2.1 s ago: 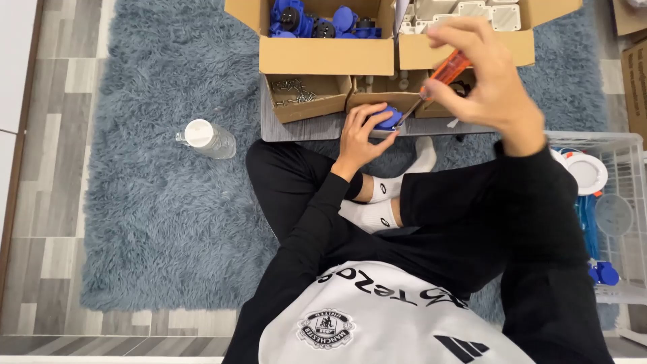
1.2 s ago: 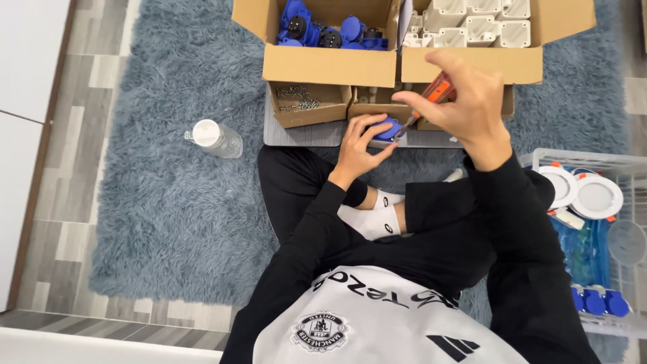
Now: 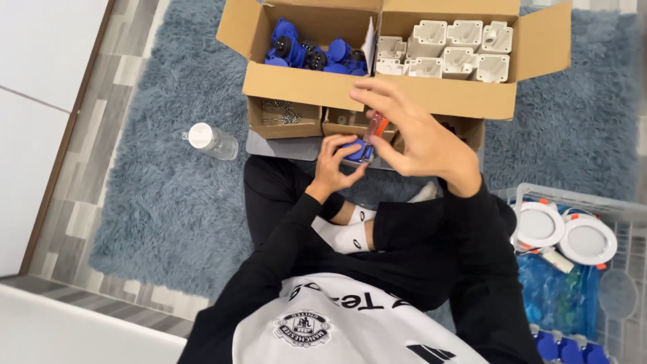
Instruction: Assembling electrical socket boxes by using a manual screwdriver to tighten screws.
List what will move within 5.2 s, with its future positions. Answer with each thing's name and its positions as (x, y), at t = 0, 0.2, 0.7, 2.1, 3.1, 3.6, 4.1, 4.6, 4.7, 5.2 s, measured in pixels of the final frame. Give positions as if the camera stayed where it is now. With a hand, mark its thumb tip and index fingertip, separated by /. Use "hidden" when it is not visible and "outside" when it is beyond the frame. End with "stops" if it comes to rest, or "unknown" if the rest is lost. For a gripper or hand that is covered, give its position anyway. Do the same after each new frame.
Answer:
orange-handled screwdriver: (375, 129) (384, 136) (391, 131) (387, 146) (394, 126) (348, 112) (343, 117) (393, 126) (394, 131) (400, 138)
socket box with blue cover: (357, 152) (354, 153) (356, 155) (371, 165) stops
small metal screw: hidden hidden hidden hidden hidden hidden hidden (311, 115) (311, 120) (319, 126)
left hand: (367, 162)/(362, 146) (365, 162)/(359, 145) (371, 162)/(360, 149) (379, 174)/(374, 157) (376, 171)/(371, 154) (375, 170)/(373, 158) (375, 172)/(369, 163) (309, 140)/(302, 124) (307, 138)/(300, 115) (308, 127)/(311, 119)
right hand: (376, 136)/(354, 94) (388, 139)/(366, 101) (364, 125)/(371, 94) (387, 150)/(397, 117) (396, 138)/(406, 105) (349, 118)/(366, 102) (344, 124)/(358, 106) (418, 130)/(447, 122) (421, 135)/(449, 126) (428, 141)/(456, 132)

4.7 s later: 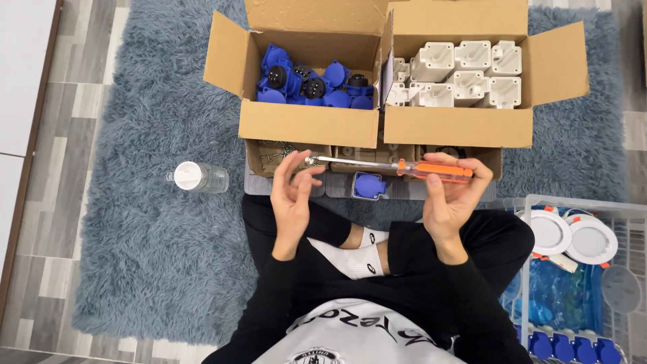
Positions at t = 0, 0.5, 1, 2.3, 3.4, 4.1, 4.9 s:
orange-handled screwdriver: (402, 167) (409, 173) (421, 174) (410, 198) (333, 197) (331, 168) (353, 171)
small metal screw: (311, 159) (320, 163) (332, 163) (324, 182) hidden hidden hidden
left hand: (308, 176)/(297, 151) (308, 165)/(311, 158) (296, 154)/(305, 151) (315, 180)/(316, 180) (347, 205)/(341, 196) (341, 179)/(304, 147) (356, 191)/(362, 153)
right hand: (431, 171)/(461, 163) (438, 176)/(468, 168) (455, 180)/(484, 171) (432, 204)/(460, 201) (380, 201)/(394, 176) (367, 198)/(381, 179) (367, 202)/(381, 183)

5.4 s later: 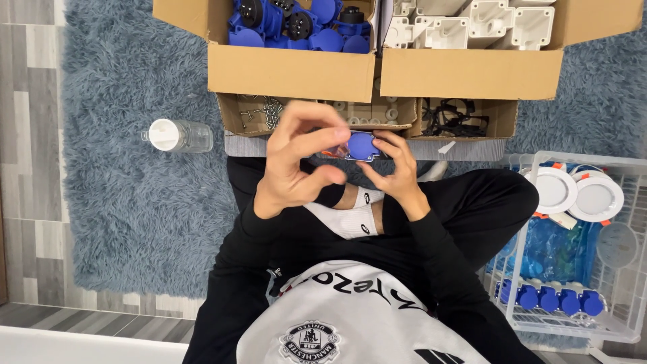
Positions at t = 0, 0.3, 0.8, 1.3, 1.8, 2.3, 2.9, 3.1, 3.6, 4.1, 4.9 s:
orange-handled screwdriver: (330, 152) (341, 151) (341, 156) (342, 158) (341, 163) (348, 163) (351, 165) (352, 163) (355, 158) (354, 160) (352, 164)
left hand: (348, 176)/(352, 132) (351, 163)/(357, 133) (352, 167)/(357, 138) (350, 167)/(358, 142) (354, 173)/(361, 141) (359, 176)/(363, 143) (367, 176)/(368, 147) (350, 163)/(371, 149) (346, 157)/(371, 140) (344, 157)/(372, 142) (353, 174)/(372, 142)

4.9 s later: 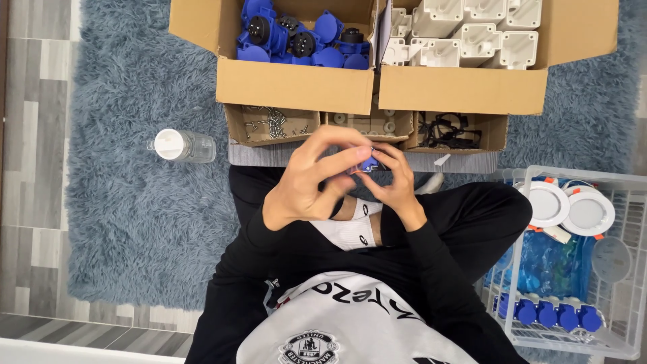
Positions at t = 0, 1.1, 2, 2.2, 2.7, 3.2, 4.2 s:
orange-handled screwdriver: (353, 169) (353, 165) (356, 168) (357, 170) (353, 174) (308, 156) (235, 127)
socket box with blue cover: (367, 160) (367, 158) (368, 159) (365, 157) (365, 158) (366, 154) (366, 146)
left hand: (354, 178)/(372, 148) (353, 167)/(368, 146) (347, 166)/(371, 150) (370, 187)/(370, 152) (357, 176)/(364, 155) (345, 180)/(365, 162) (252, 115)/(211, 120)
right hand: (358, 170)/(373, 151) (357, 170)/(373, 152) (358, 170)/(373, 151) (357, 170)/(372, 151) (357, 171)/(371, 151) (379, 165)/(384, 157) (363, 163)/(382, 143)

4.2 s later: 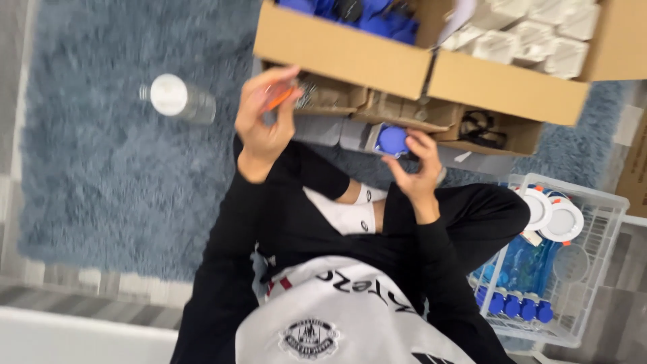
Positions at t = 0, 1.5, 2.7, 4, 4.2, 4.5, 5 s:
orange-handled screwdriver: (283, 98) (317, 186) (265, 163) (319, 183) (320, 179) (304, 180) (308, 147)
socket box with blue cover: (390, 141) (409, 153) (409, 153) (409, 153) (409, 153) (409, 153) (404, 139)
small metal screw: hidden (384, 161) (363, 147) (392, 183) (394, 185) (394, 197) (387, 161)
left hand: (297, 89)/(268, 86) (318, 188)/(223, 173) (261, 160)/(160, 161) (321, 182)/(243, 161) (321, 180)/(243, 154) (307, 185)/(218, 158) (320, 153)/(246, 137)
right hand: (383, 158)/(409, 139) (383, 164)/(386, 156) (372, 147)/(375, 137) (390, 174)/(394, 175) (391, 178)/(395, 181) (382, 183)/(395, 168) (371, 144)/(375, 136)

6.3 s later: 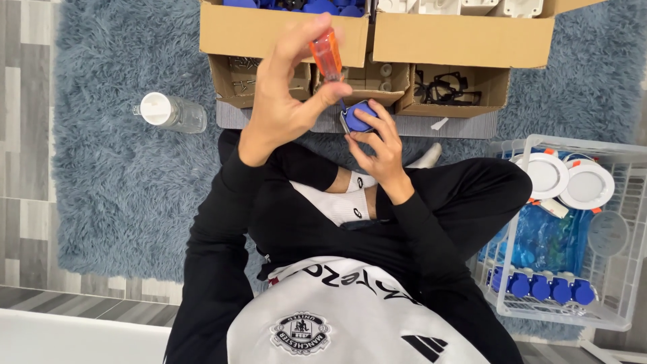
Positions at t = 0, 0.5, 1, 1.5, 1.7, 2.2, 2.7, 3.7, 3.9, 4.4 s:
left hand: (353, 92)/(324, 25) (313, 49)/(333, 11) (335, 66)/(343, 24) (330, 59)/(344, 22) (357, 70)/(348, 23) (363, 75)/(354, 29) (356, 70)/(355, 26) (332, 66)/(347, 42) (348, 78)/(341, 44) (331, 68)/(343, 38)

